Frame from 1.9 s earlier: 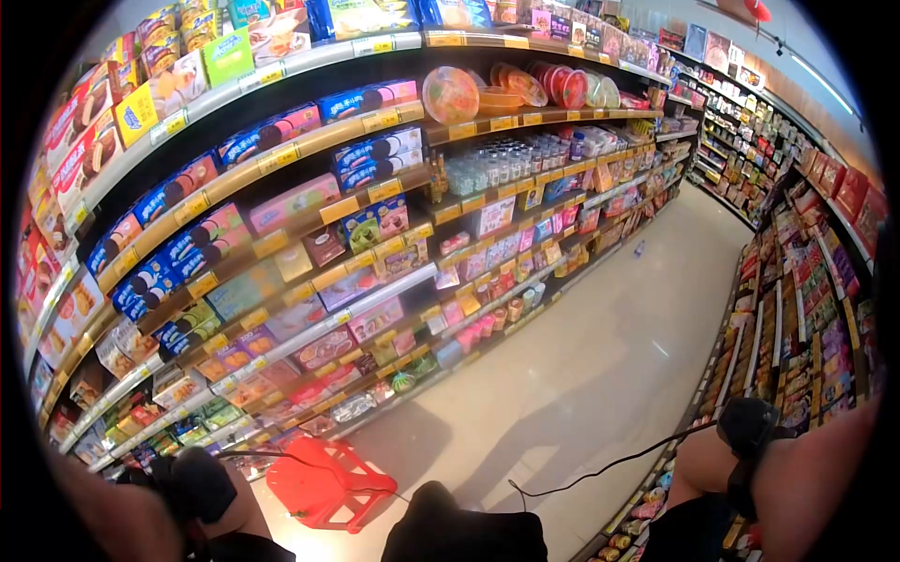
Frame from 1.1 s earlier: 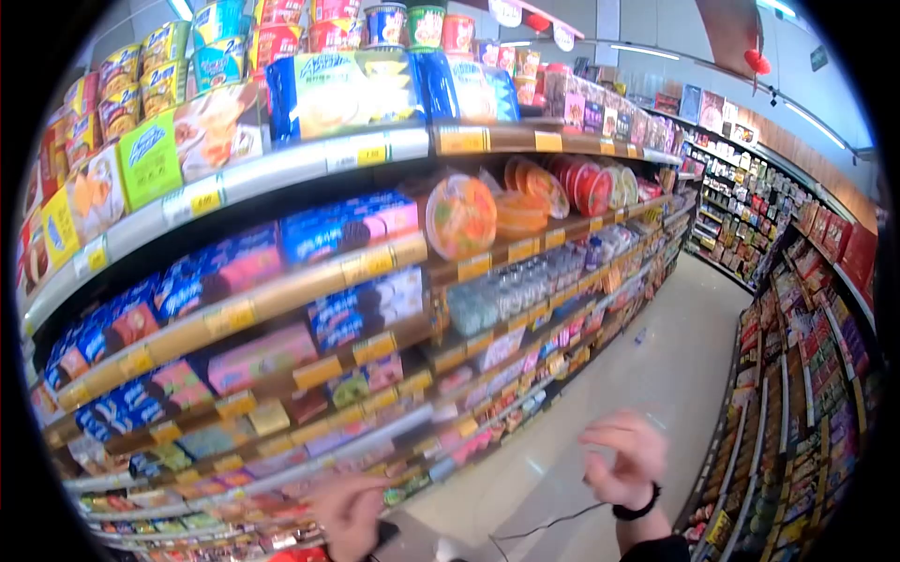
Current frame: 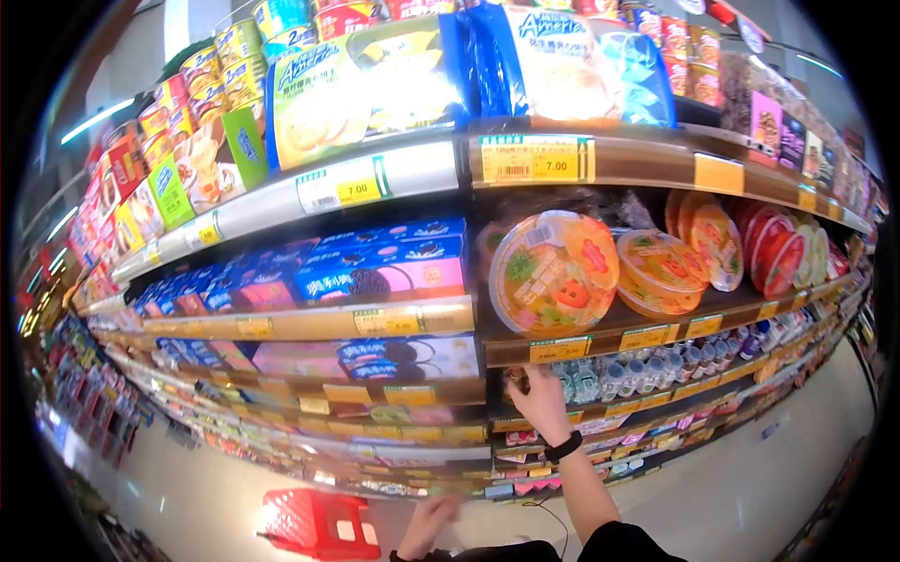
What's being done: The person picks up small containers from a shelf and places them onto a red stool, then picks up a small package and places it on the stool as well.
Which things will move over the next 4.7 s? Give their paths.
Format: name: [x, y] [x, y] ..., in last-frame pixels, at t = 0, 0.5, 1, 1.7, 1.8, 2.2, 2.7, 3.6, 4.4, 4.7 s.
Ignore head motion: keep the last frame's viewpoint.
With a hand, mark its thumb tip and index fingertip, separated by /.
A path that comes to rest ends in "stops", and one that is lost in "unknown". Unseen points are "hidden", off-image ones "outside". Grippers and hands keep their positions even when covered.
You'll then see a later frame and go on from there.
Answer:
small gold-capped candy bottle: [517, 381] [520, 402] [411, 535] outside outside [268, 548] [263, 541] stops
left hand: [452, 499]/[463, 499] [449, 529]/[460, 529] [385, 554]/[400, 540] outside outside outside/[275, 556] [263, 545]/[268, 542] [277, 548]/[283, 545] outside outside
right hand: [510, 379]/[518, 363] [522, 403]/[529, 390] [388, 542]/[384, 531] outside/[269, 560] [277, 561]/[267, 554] [250, 542]/[245, 537] [258, 541]/[254, 537] [265, 538]/[262, 534] [257, 522]/[254, 512] [284, 526]/[285, 517]

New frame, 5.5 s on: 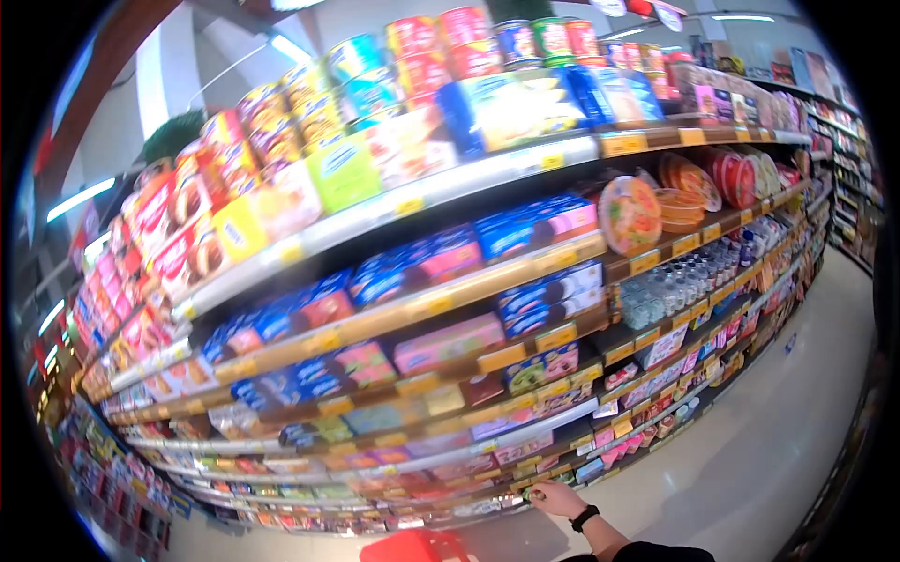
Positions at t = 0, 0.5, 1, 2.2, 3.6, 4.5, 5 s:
small yellow candy container: hidden [612, 311] [612, 311] [615, 309] [501, 532] outside outside

